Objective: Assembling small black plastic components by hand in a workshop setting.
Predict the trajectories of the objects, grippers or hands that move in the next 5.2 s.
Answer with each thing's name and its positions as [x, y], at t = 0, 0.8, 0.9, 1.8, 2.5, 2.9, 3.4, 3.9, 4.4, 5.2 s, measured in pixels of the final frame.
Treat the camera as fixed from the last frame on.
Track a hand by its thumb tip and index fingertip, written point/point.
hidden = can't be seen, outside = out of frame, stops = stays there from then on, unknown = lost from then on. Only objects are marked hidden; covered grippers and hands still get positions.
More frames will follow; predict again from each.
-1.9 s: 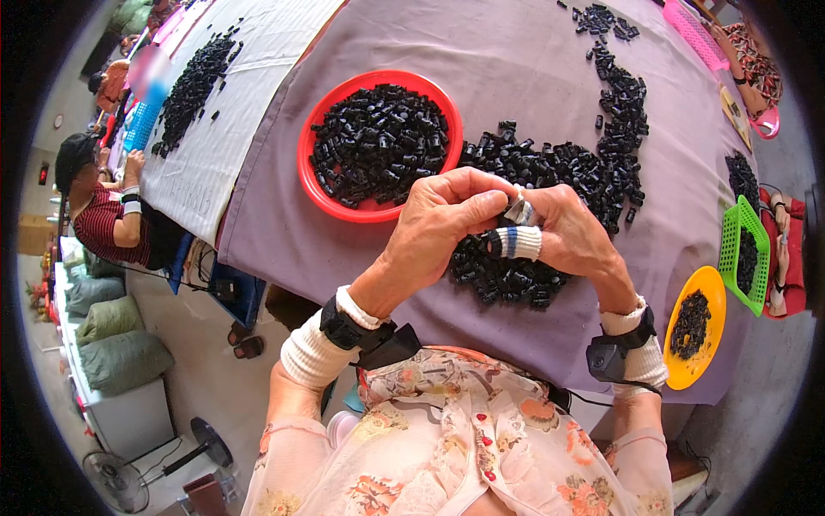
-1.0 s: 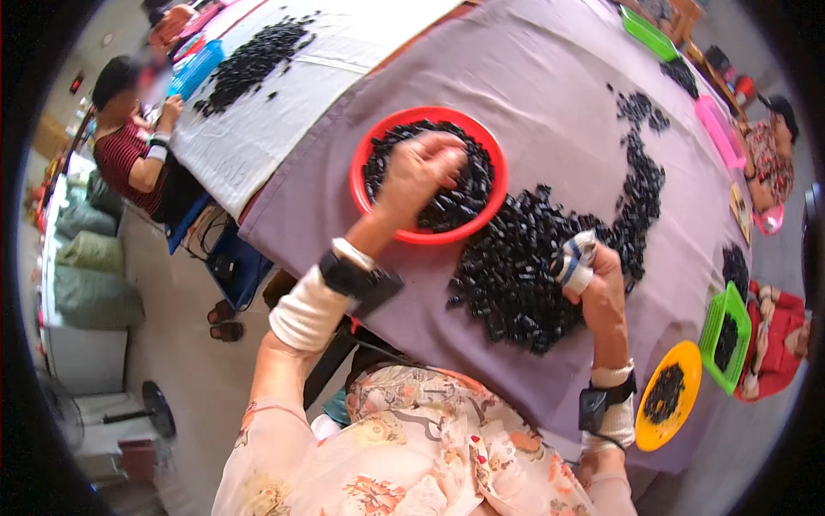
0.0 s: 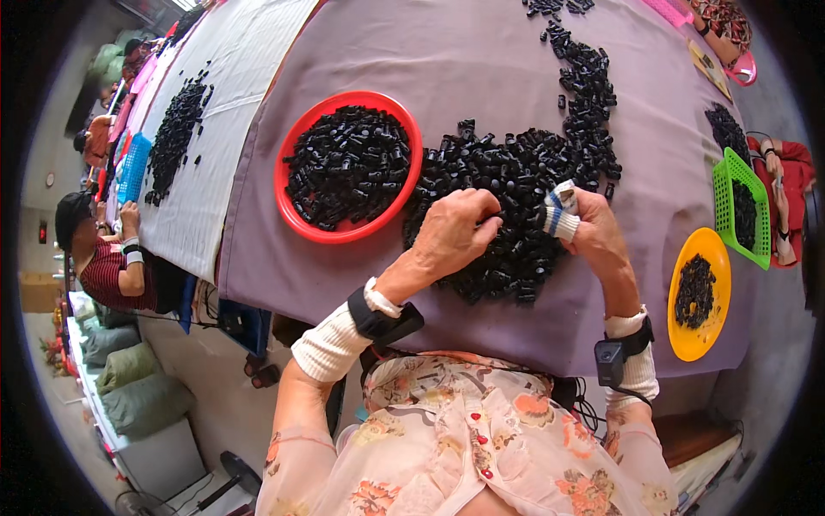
small black plastic component: hidden [448, 205] [446, 212] [456, 216] [457, 230] [460, 220] [459, 222] [459, 224] [460, 225] [466, 220]
left hand: [493, 223]/[492, 212] [427, 198]/[444, 180] [425, 202]/[445, 184] [435, 205]/[452, 193] [442, 214]/[455, 203] [439, 207]/[456, 195] [439, 209]/[458, 196] [439, 212]/[459, 199] [442, 213]/[461, 200] [447, 209]/[463, 198]
right hand: [543, 218]/[549, 218] [470, 237]/[486, 226] [464, 245]/[483, 227] [449, 256]/[477, 224] [452, 254]/[472, 232] [455, 257]/[484, 226] [455, 260]/[488, 225] [453, 264]/[485, 229] [451, 263]/[485, 231] [457, 258]/[489, 226]

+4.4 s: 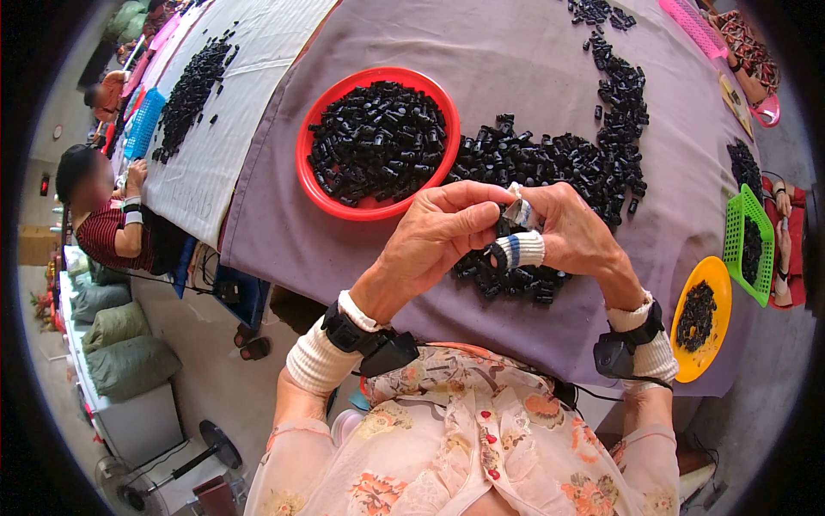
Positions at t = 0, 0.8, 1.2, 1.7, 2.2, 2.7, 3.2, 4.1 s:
right hand: [490, 257]/[522, 228] [496, 252]/[526, 224] [491, 253]/[521, 227] [497, 248]/[521, 227] [498, 241]/[519, 224] [497, 250]/[521, 225] [496, 253]/[519, 231] [494, 244]/[512, 223]

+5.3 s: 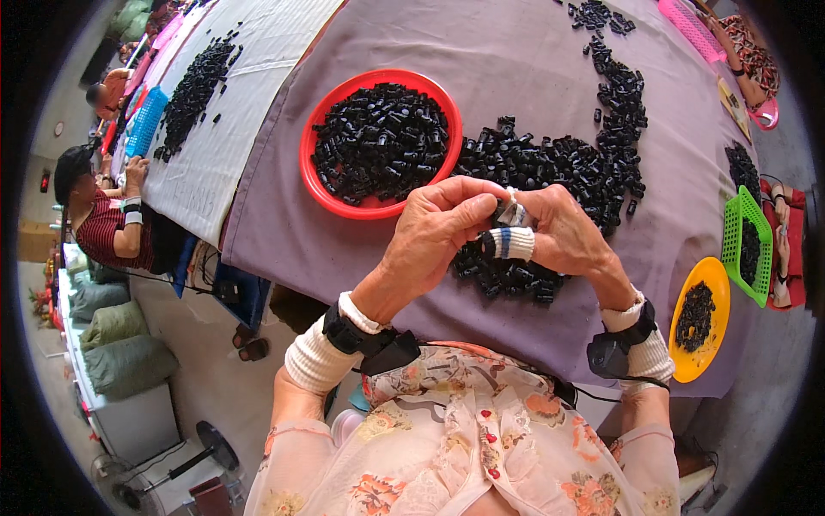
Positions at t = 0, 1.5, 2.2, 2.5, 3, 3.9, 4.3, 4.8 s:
small black plastic component: hidden [528, 173] [493, 190] [498, 189] [493, 179] [496, 188] stops
left hand: [486, 198]/[500, 192] [519, 169]/[526, 158] [469, 180]/[480, 166] [481, 188]/[490, 176] [471, 174]/[485, 168] [475, 173]/[487, 165] [469, 171]/[485, 168] [478, 181]/[484, 169]
right hand: [488, 247]/[511, 227] [561, 227]/[572, 222] [495, 199]/[511, 189] [500, 203]/[513, 194] [497, 198]/[507, 179] [487, 205]/[506, 183] [491, 203]/[504, 186] [491, 207]/[502, 189]

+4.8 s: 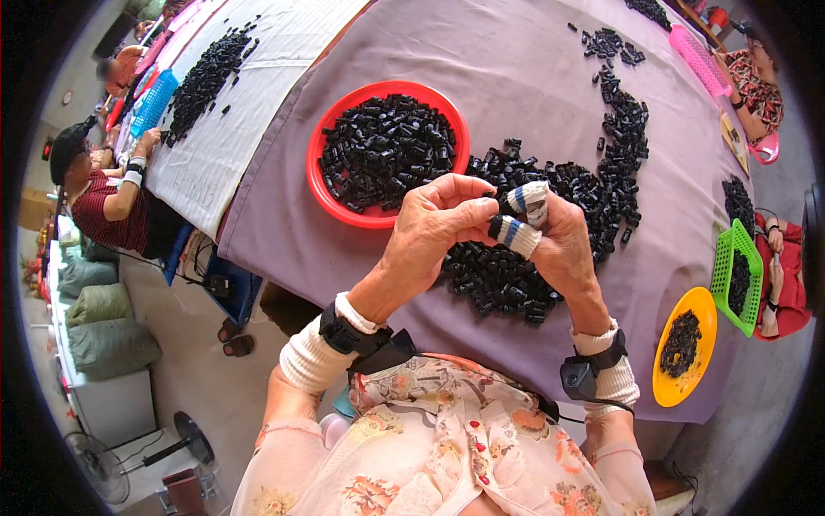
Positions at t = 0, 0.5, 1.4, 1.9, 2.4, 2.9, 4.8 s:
small black plastic component: [499, 206] [490, 206] [494, 212] [498, 222] [501, 224] [501, 219] [506, 228]
left hand: [485, 200]/[491, 189] [476, 197]/[490, 181] [478, 204]/[493, 184] [483, 210]/[500, 193] [488, 212]/[505, 198] [484, 206]/[503, 192] [494, 211]/[509, 203]
right hand: [495, 226]/[507, 210] [496, 223]/[508, 209] [489, 245]/[515, 227] [490, 252]/[518, 230] [492, 256]/[512, 236] [497, 257]/[513, 242] [500, 260]/[521, 238]

